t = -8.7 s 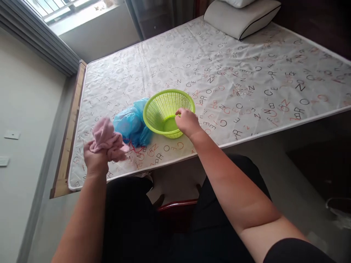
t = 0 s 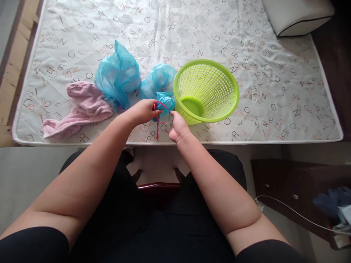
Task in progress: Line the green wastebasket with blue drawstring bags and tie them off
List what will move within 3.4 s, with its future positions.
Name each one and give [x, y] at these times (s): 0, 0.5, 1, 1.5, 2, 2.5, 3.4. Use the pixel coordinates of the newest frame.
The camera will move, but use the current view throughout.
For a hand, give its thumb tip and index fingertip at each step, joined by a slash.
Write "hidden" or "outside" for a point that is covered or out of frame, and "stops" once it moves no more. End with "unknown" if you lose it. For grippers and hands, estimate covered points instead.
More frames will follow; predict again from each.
left hand: [161, 114]/[158, 113] [161, 111]/[158, 111] [166, 106]/[163, 109] [165, 113]/[166, 110] [164, 113]/[163, 115] [160, 113]/[160, 114] [160, 114]/[160, 115]
right hand: [170, 110]/[165, 111] [169, 111]/[168, 111] [161, 107]/[162, 108] [163, 110]/[165, 110] [165, 111]/[166, 111] [162, 107]/[165, 109] [164, 113]/[165, 111]

